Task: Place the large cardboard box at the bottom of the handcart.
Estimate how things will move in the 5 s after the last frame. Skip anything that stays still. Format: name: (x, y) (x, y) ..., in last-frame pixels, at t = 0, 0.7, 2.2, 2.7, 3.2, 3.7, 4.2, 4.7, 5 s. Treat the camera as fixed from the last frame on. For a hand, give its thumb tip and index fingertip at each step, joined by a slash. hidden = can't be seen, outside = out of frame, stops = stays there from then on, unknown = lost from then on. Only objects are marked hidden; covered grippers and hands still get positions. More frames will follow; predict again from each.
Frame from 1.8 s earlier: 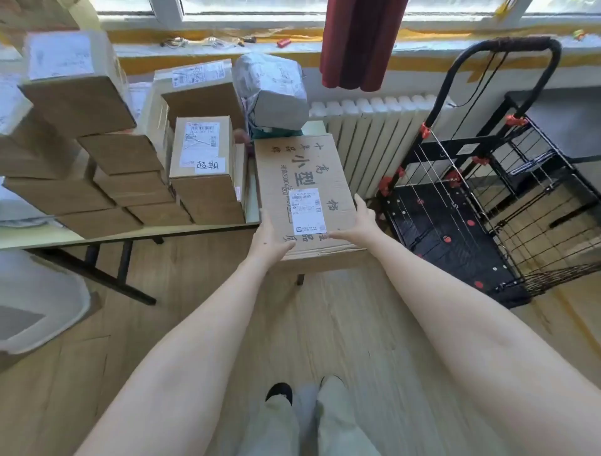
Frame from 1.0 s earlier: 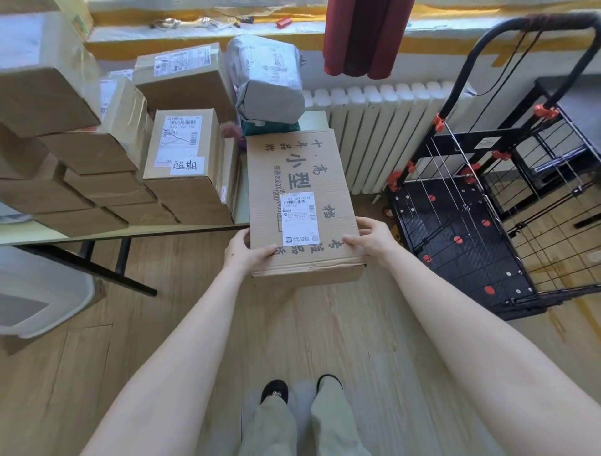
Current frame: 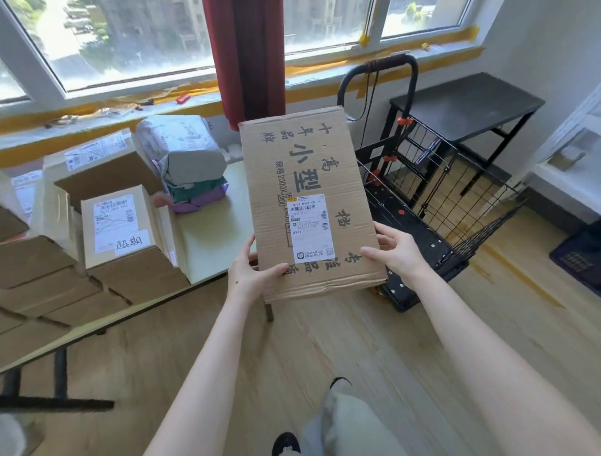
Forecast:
large printed cardboard box: (308, 199) (379, 128) (413, 136) (400, 152) (391, 172) (383, 190) (371, 202) stops
left hand: (288, 265)/(257, 230) (361, 170)/(336, 134) (380, 139)/(383, 118) (375, 149)/(373, 136) (373, 158)/(370, 151) (365, 176)/(364, 169) (354, 190)/(352, 183) stops
right hand: (363, 251)/(366, 220) (421, 172)/(433, 139) (420, 153)/(436, 153) (411, 165)/(421, 162) (396, 183)/(410, 184) (388, 198)/(401, 199) (372, 210)/(383, 210) (370, 215)/(381, 215) (371, 216)/(382, 215)

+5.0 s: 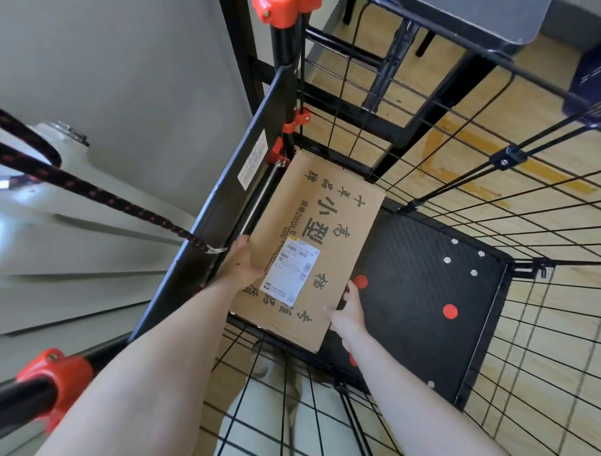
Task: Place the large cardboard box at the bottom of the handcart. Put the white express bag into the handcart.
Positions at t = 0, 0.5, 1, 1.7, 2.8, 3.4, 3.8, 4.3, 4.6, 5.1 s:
large printed cardboard box: (308, 249) (308, 252) (313, 251) (309, 235) stops
left hand: (262, 271)/(251, 239) (257, 279)/(248, 250) (266, 278)/(269, 249) (326, 339)/(324, 336) unknown
right hand: (325, 309)/(342, 278) (324, 310)/(340, 280) (335, 300)/(355, 268) (432, 328)/(412, 315) unknown

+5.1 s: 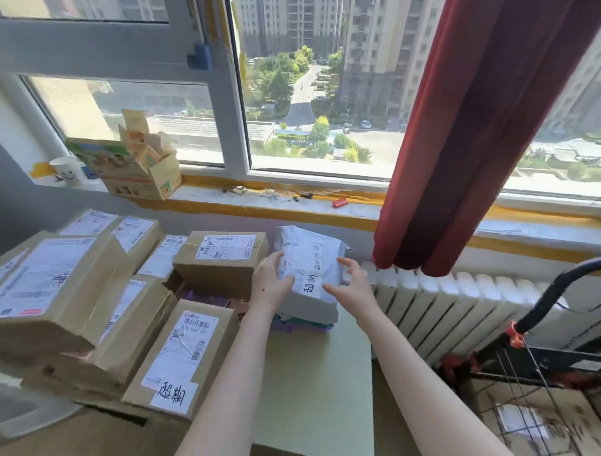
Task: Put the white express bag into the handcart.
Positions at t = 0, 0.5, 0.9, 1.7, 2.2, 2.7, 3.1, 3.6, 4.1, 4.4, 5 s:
white express bag: (309, 273) (310, 272) (329, 253) (488, 349) outside outside outside outside outside outside outside
left hand: (293, 276)/(286, 253) (305, 274)/(286, 255) (317, 253)/(306, 234) (441, 355)/(460, 295) outside outside outside outside outside outside outside
right hand: (323, 286)/(334, 259) (320, 290)/(331, 275) (347, 273)/(362, 252) (533, 417)/(571, 381) outside outside outside outside outside outside outside

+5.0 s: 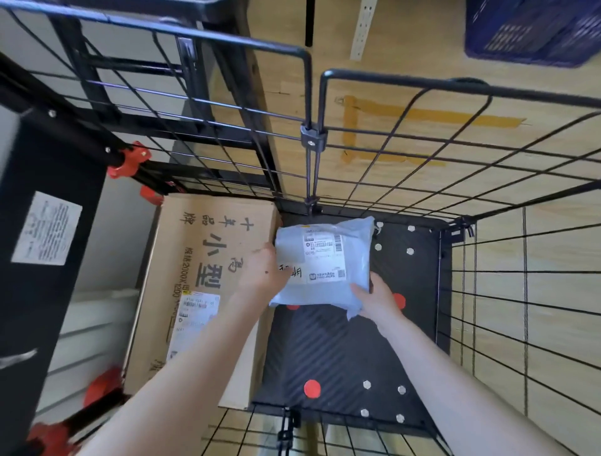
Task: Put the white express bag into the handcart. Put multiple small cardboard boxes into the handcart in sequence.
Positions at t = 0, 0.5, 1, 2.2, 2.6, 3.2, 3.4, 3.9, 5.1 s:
white express bag: (321, 265) (324, 242) (325, 244) (328, 256) stops
left hand: (287, 266)/(274, 255) (288, 244)/(281, 222) (276, 266)/(273, 254) unknown
right hand: (351, 284)/(355, 276) (350, 265)/(356, 249) (353, 268)/(384, 254) unknown

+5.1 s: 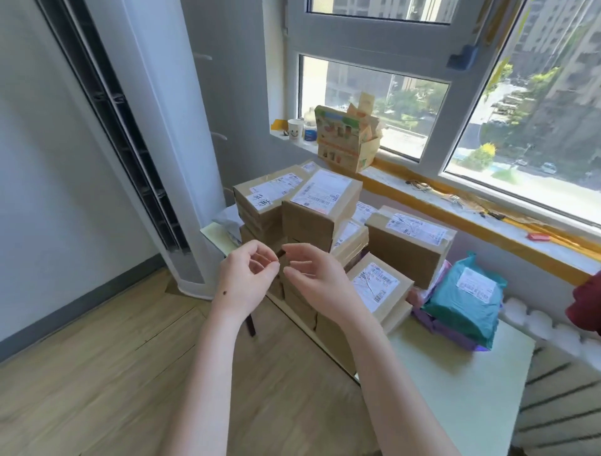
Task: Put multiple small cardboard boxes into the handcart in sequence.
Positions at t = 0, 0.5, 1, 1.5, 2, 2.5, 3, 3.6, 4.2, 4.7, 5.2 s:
small cardboard box with handwritten 异常 sticker: (269, 196) (269, 196) (267, 189) (260, 188) (220, 133) (254, 128) (425, 265) hidden hidden outside hidden
left hand: (275, 260)/(276, 263) (239, 208)/(229, 187) (241, 173)/(253, 183) (237, 181)/(243, 189) (188, 146)/(210, 147) (209, 152)/(240, 146) (317, 245)/(367, 243) outside outside outside unknown
right hand: (286, 268)/(280, 247) (242, 216)/(271, 210) (270, 202)/(289, 212) (267, 205)/(282, 208) (211, 165)/(245, 156) (214, 186)/(270, 170) (327, 379)/(441, 376) unknown

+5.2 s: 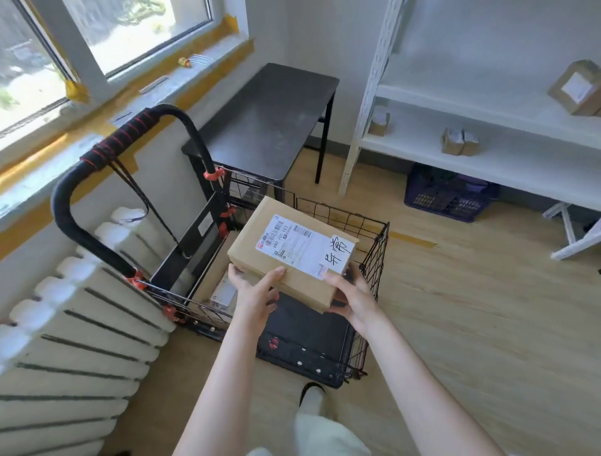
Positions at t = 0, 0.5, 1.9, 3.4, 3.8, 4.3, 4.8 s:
small cardboard box with handwritten 异常 sticker: (293, 252) (293, 269) (288, 293) (310, 319) (330, 300) (332, 279) (331, 275)
left hand: (285, 270)/(240, 259) (272, 274)/(253, 272) (267, 291)/(268, 271) (303, 300)/(305, 298) (331, 290)/(337, 276) (318, 286)/(325, 281) (310, 280)/(315, 282)
right hand: (322, 278)/(331, 257) (312, 284)/(316, 277) (307, 301)/(305, 301) (312, 327)/(314, 339) (323, 312)/(324, 324) (321, 299)/(322, 300) (327, 307)/(324, 307)

